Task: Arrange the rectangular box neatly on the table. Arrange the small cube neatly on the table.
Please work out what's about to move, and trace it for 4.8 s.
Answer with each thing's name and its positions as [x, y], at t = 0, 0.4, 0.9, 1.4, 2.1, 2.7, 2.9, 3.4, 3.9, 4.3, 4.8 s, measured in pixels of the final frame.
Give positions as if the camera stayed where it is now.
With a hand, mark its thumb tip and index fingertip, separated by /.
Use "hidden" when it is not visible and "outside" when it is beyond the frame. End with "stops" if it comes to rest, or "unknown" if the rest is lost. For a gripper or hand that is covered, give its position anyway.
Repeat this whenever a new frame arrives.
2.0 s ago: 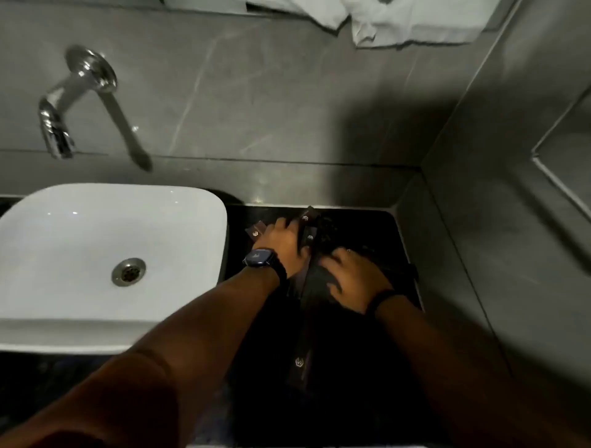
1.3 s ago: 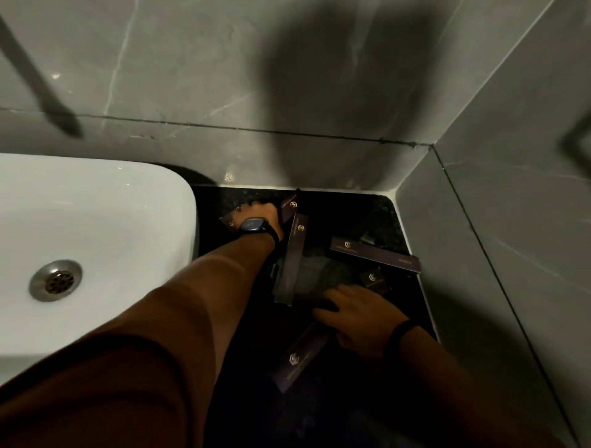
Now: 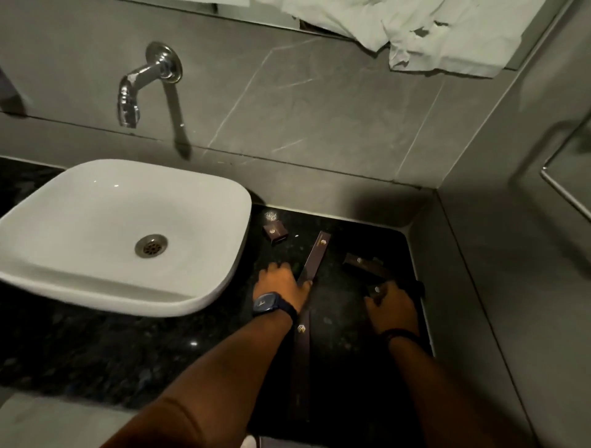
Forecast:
long brown rectangular box: [312, 263] [320, 246] [335, 240] [365, 337] [358, 358] stops
long brown rectangular box: [379, 272] [372, 265] [380, 234] [401, 348] stops
small green bottle: hidden hidden [286, 271] [286, 271] [322, 261] [354, 252] [361, 259] hidden hidden hidden [357, 273]
left hand: [311, 282]/[288, 271] [322, 258]/[313, 252] [340, 252]/[327, 246] [376, 350]/[356, 334] [296, 270]/[284, 243] [356, 260]/[352, 251] [363, 267]/[361, 259] [366, 270]/[362, 266] [373, 265]/[373, 264] [366, 269]/[367, 259] [352, 254]/[343, 233]
right hand: [367, 299]/[380, 292] [378, 289]/[380, 260] [380, 255]/[391, 245] [386, 364]/[401, 356] [383, 270]/[392, 255] [379, 268]/[388, 263] [382, 267]/[388, 268] [385, 269]/[388, 264] [384, 272]/[385, 264] [380, 281]/[392, 264] [379, 295]/[361, 285]

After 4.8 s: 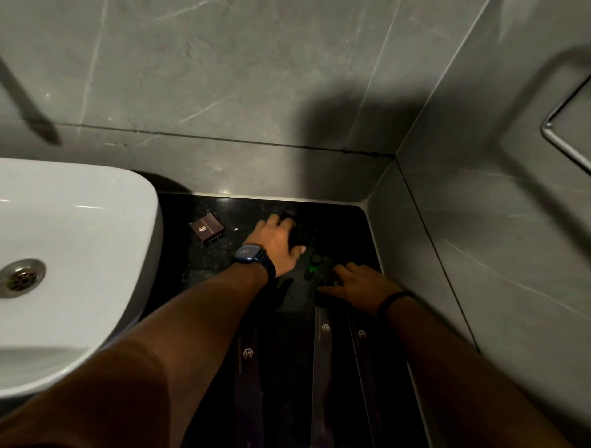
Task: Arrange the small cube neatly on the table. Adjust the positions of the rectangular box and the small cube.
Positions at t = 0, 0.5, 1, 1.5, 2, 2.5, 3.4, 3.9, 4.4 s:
long brown rectangular box: [191, 352] [191, 352] [191, 352] [191, 352] [191, 352] [191, 352] [189, 380] [189, 409] [189, 409]
long brown rectangular box: [322, 374] [322, 374] [322, 374] [322, 374] [322, 374] [322, 374] [322, 374] [322, 354] [311, 380]
long brown rectangular box: [367, 371] [367, 371] [367, 371] [367, 371] [367, 371] [367, 371] [367, 371] [361, 369] [349, 371]
small brown cube box: [207, 227] [216, 238] [226, 250] [235, 261] [225, 268] [214, 277] stops
small brown cube box: [338, 280] [341, 275] [311, 235] [257, 275] stops
left hand: [302, 248]/[290, 222] [228, 238]/[216, 219] [227, 239]/[222, 220] [240, 268]/[229, 241] [225, 283]/[228, 246] [227, 296]/[200, 257] [224, 376]/[181, 362] [343, 408]/[311, 378] [327, 392]/[287, 362]
right hand: [339, 292]/[318, 281] [363, 297]/[352, 282] [301, 254]/[316, 237] [238, 283]/[265, 266] [247, 295]/[255, 268] [243, 306]/[266, 273] [254, 353]/[287, 324] [351, 395]/[364, 369] [347, 364]/[372, 342]

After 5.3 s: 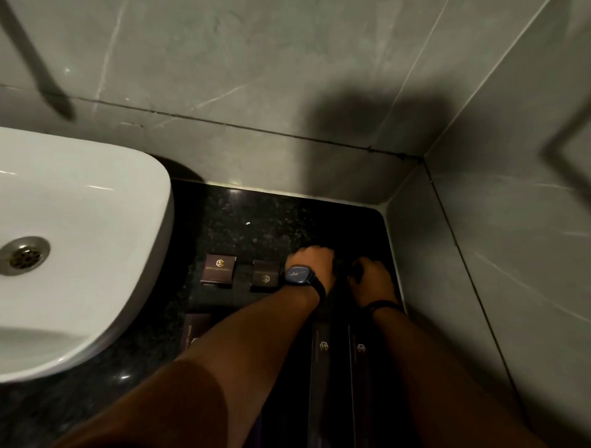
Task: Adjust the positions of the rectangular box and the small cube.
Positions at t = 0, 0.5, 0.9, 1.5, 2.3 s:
left hand: [337, 267]/[330, 265] [236, 264]/[231, 236] [225, 268]/[221, 249] [228, 277]/[227, 253] [226, 284]/[228, 249]
right hand: [352, 278]/[355, 271] [302, 274]/[310, 243] [260, 295]/[254, 260] [258, 300]/[268, 264] [250, 295]/[263, 265]

